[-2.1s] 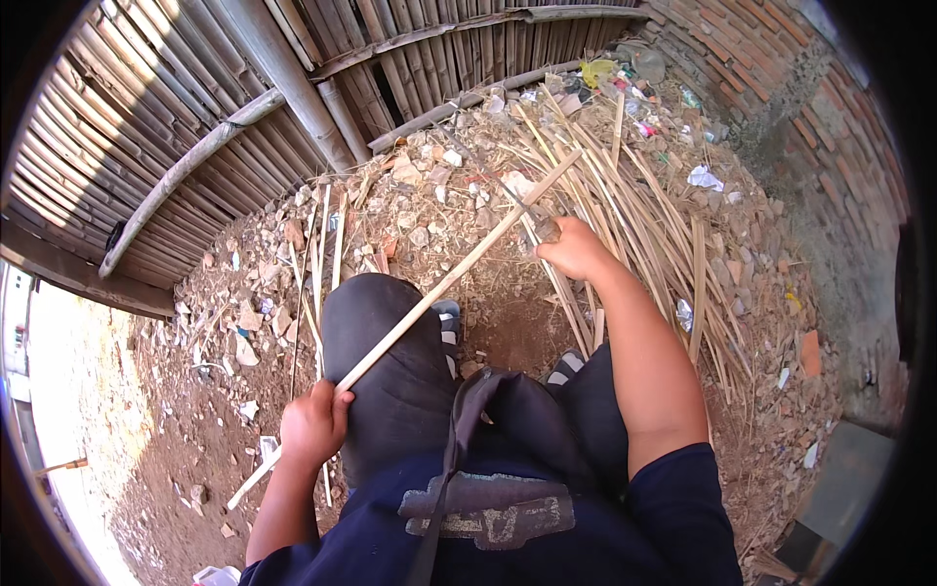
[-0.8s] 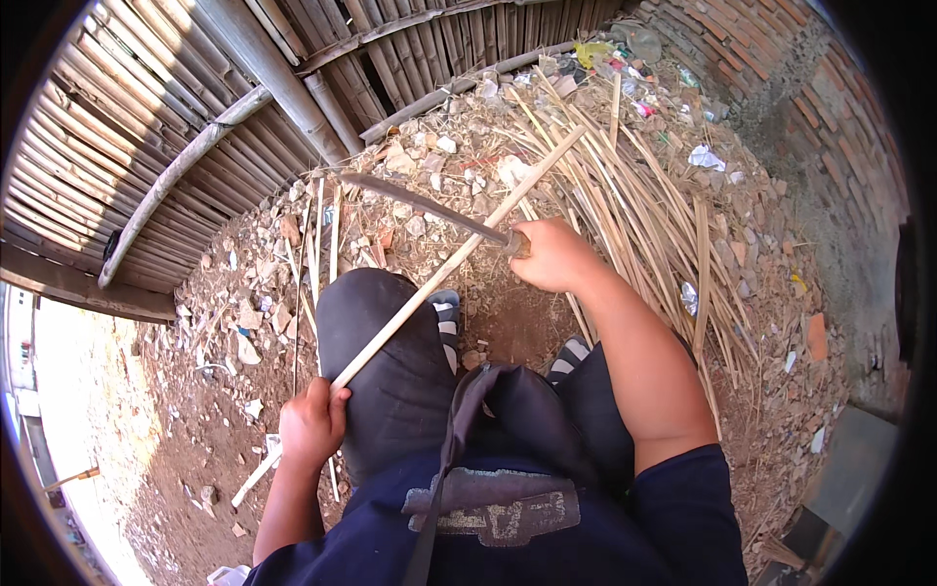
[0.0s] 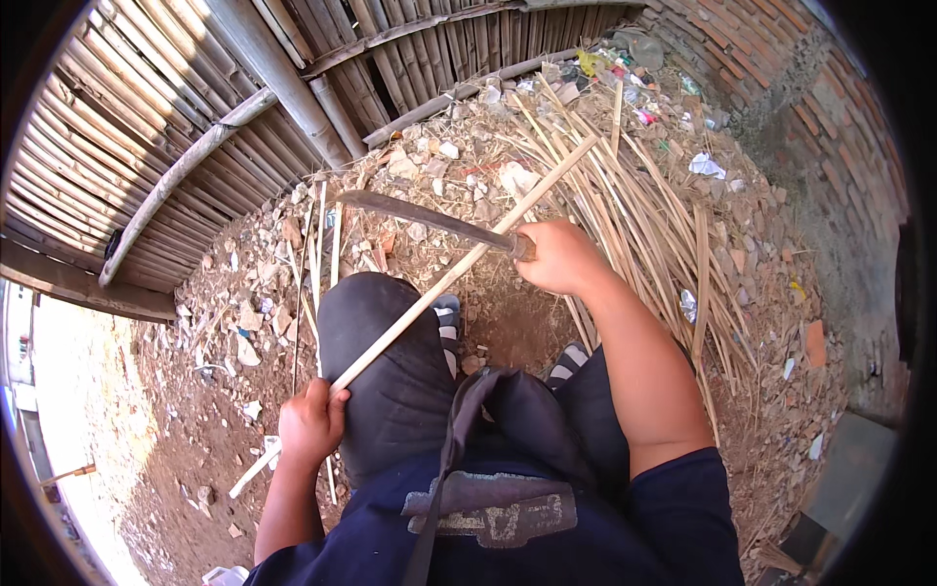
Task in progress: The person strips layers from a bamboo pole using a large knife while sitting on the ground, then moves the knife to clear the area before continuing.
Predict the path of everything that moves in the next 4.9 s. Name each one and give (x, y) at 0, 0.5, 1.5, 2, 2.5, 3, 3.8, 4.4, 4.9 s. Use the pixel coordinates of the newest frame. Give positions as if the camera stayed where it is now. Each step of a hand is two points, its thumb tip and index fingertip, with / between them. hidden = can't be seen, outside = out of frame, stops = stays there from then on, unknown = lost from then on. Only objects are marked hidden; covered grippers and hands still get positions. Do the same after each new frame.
long bamboo strip: (422, 303) (422, 301) (427, 310) (433, 294) (420, 293) (424, 299) (412, 293) (414, 296) (412, 284)
large knife with wooden handle: (441, 221) (490, 179) (594, 139) (529, 150) (452, 231) (446, 233) (418, 240) (464, 196) (410, 234)
left hand: (344, 391)/(324, 401) (348, 386)/(328, 398) (344, 384)/(325, 395) (331, 404)/(325, 403) (325, 399)/(327, 404) (336, 397)/(330, 403) (336, 391)/(324, 403) stops
right hand: (524, 261)/(526, 253) (544, 249)/(551, 244) (614, 213)/(623, 206) (581, 214)/(593, 204) (537, 271)/(538, 246) (525, 270)/(533, 252) (502, 280)/(504, 258) (517, 263)/(520, 251) (501, 274)/(500, 256)

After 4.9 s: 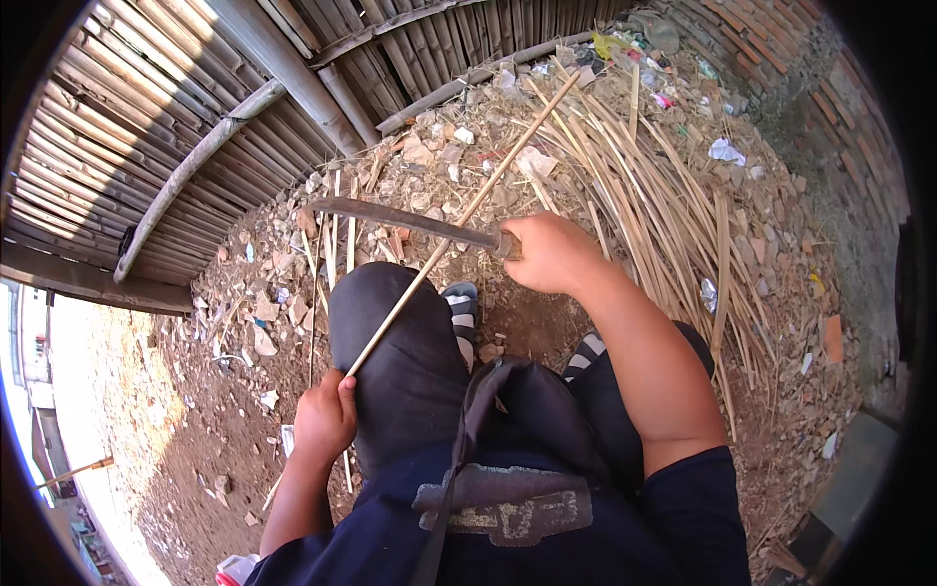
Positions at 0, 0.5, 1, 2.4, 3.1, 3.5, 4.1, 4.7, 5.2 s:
long bamboo strip: (422, 274) (420, 275) (417, 274) (414, 267) (414, 288) (412, 295) (415, 294) (416, 283) (414, 286)
large knife with wooden handle: (417, 223) (434, 199) (428, 201) (418, 241) (443, 192) (439, 187) (394, 260) (410, 230) (386, 267)
right hand: (511, 262)/(510, 243) (511, 251)/(510, 237) (518, 251)/(517, 233) (502, 276)/(515, 253) (511, 243)/(517, 233) (511, 242)/(514, 225) (491, 282)/(497, 266) (497, 263)/(499, 244) (486, 274)/(492, 259)

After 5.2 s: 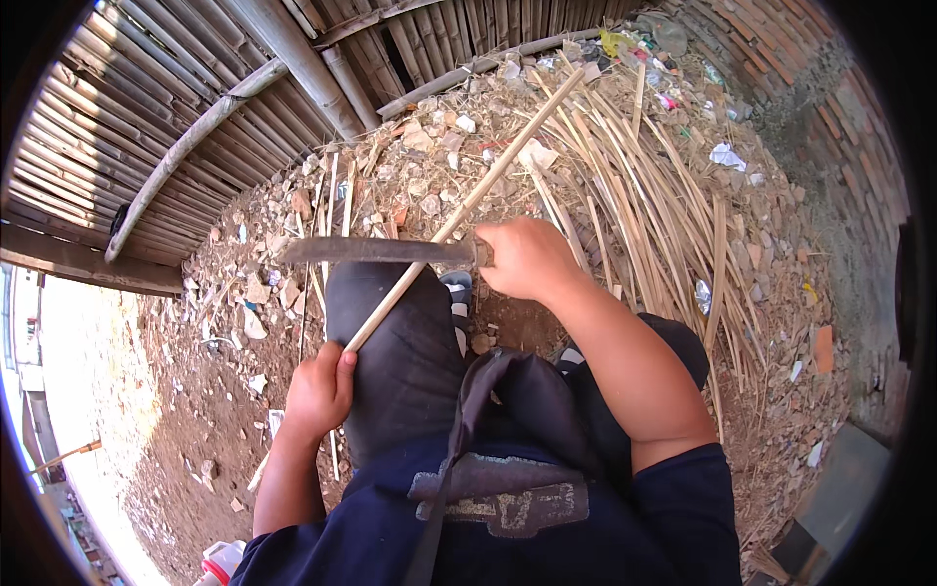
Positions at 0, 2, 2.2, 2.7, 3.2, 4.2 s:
long bamboo strip: (414, 271) (417, 253) stops
large knife with wooden handle: (387, 251) (401, 231) (418, 209) (433, 184) (426, 186) (469, 149)
right hand: (488, 263)/(495, 248) (503, 252)/(504, 235) (506, 247)/(504, 230) (512, 236)/(513, 213) (510, 240)/(513, 224) (536, 219)/(542, 201)

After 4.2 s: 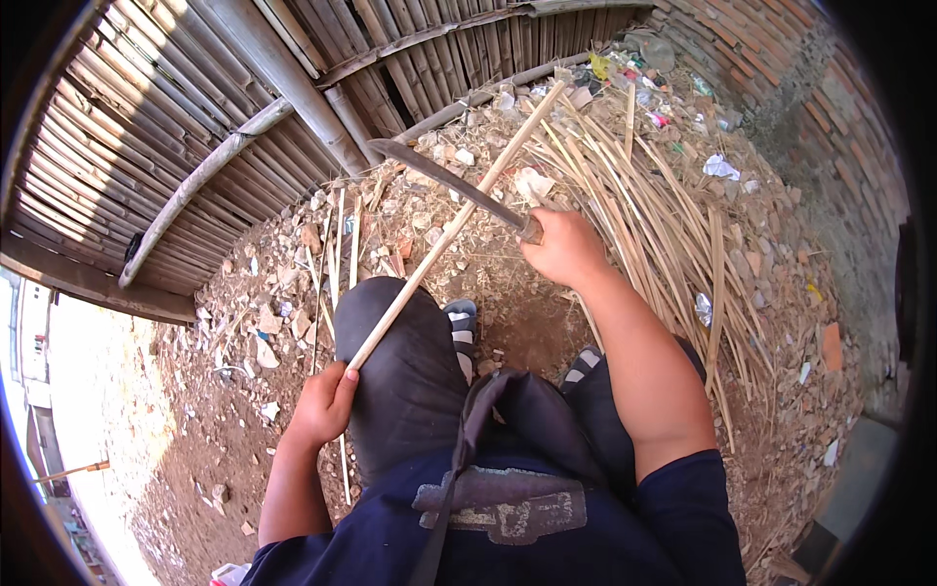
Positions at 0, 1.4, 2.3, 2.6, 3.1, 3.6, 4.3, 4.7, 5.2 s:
long bamboo strip: (414, 280) (418, 307) (418, 298) (415, 290) (418, 291) (420, 295) (419, 293) (416, 296) (412, 302)
large knife with wooden handle: (458, 185) (439, 219) (423, 260) (436, 214) (405, 263) (441, 210) (421, 237) (418, 254) (433, 266)
left hand: (353, 371)/(344, 389) (355, 390)/(340, 404) (355, 384)/(343, 401) (352, 380)/(344, 398) (353, 380)/(348, 401) (359, 378)/(351, 397) (363, 376)/(351, 397) (357, 395)/(344, 405) (344, 400)/(325, 413)
right hand: (525, 246)/(529, 228) (516, 262)/(522, 247) (512, 272)/(511, 255) (511, 265)/(517, 252) (501, 279)/(496, 259) (514, 264)/(516, 251) (498, 278)/(499, 261) (500, 285)/(506, 258) (507, 295)/(510, 265)

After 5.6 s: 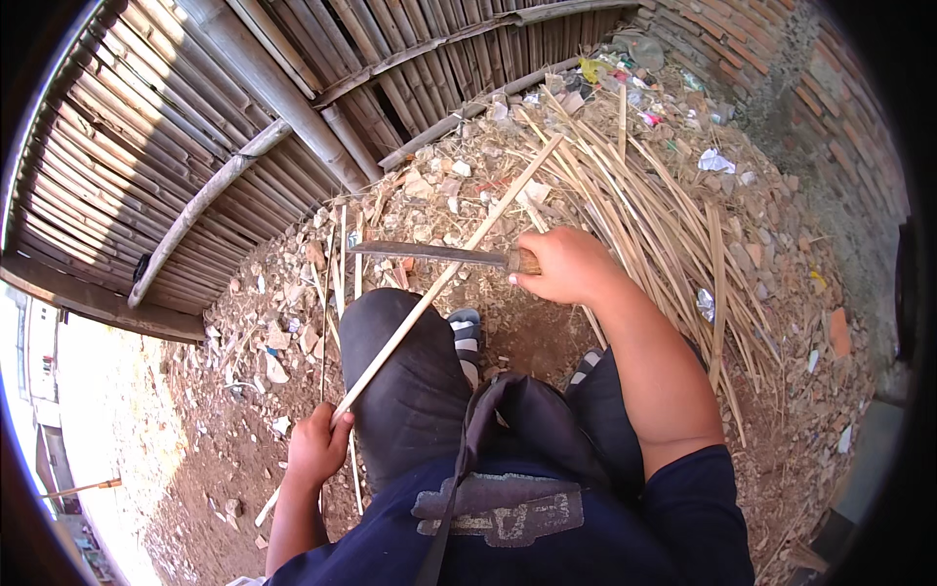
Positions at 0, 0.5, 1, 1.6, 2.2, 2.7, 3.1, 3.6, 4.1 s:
long bamboo strip: (414, 315) (417, 301) (411, 292) (413, 308) (407, 328) (416, 292) (416, 290) (422, 309) (424, 311)
large knife with wooden handle: (445, 253) (423, 250) (398, 273) (428, 255) (430, 261) (443, 226) (434, 224) (437, 235) (427, 247)
left hand: (349, 415)/(332, 428) (355, 395)/(347, 407) (354, 396)/(349, 411) (348, 406)/(338, 407) (324, 420)/(307, 430) (352, 397)/(337, 409) (351, 396)/(337, 410) (360, 411)/(346, 424) (362, 410)/(347, 422)
right hand: (518, 279)/(529, 257) (497, 282)/(500, 273) (491, 288)/(489, 272) (518, 281)/(511, 266) (515, 288)/(512, 271) (512, 273)/(517, 257) (508, 269)/(512, 259) (518, 273)/(516, 261) (515, 280)/(516, 265)

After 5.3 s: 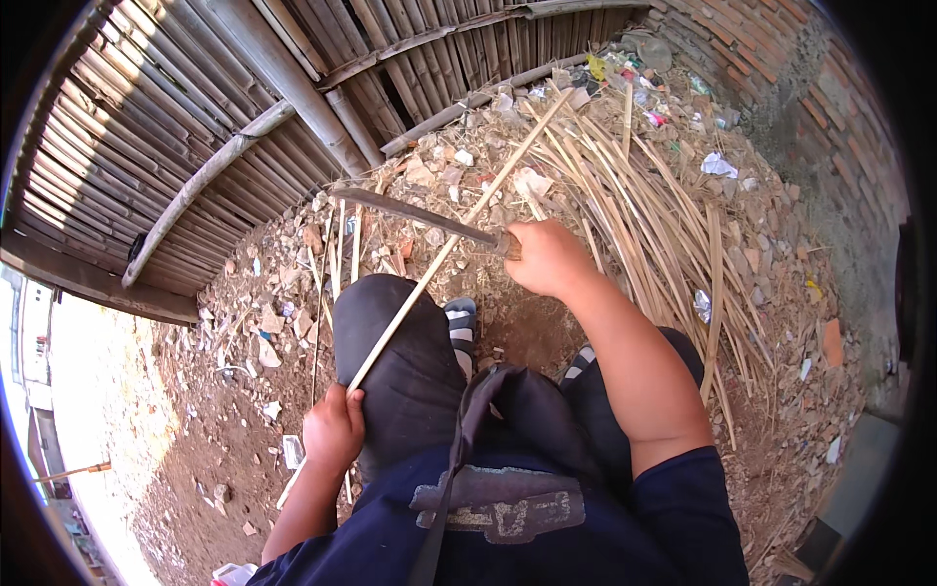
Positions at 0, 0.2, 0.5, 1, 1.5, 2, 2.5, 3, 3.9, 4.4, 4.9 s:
large knife with wooden handle: (429, 217) (435, 212) (430, 214) (421, 250) (422, 235) (464, 186) (448, 202) (428, 233) (403, 275) (416, 252) (415, 254)
right hand: (513, 264)/(513, 247) (521, 251)/(523, 240) (520, 252)/(520, 236) (520, 269)/(516, 250) (510, 262)/(511, 249) (529, 249)/(534, 239) (524, 250)/(529, 239) (514, 266)/(513, 249) (502, 283)/(502, 267) (516, 266)/(517, 252) (512, 272)/(511, 256)

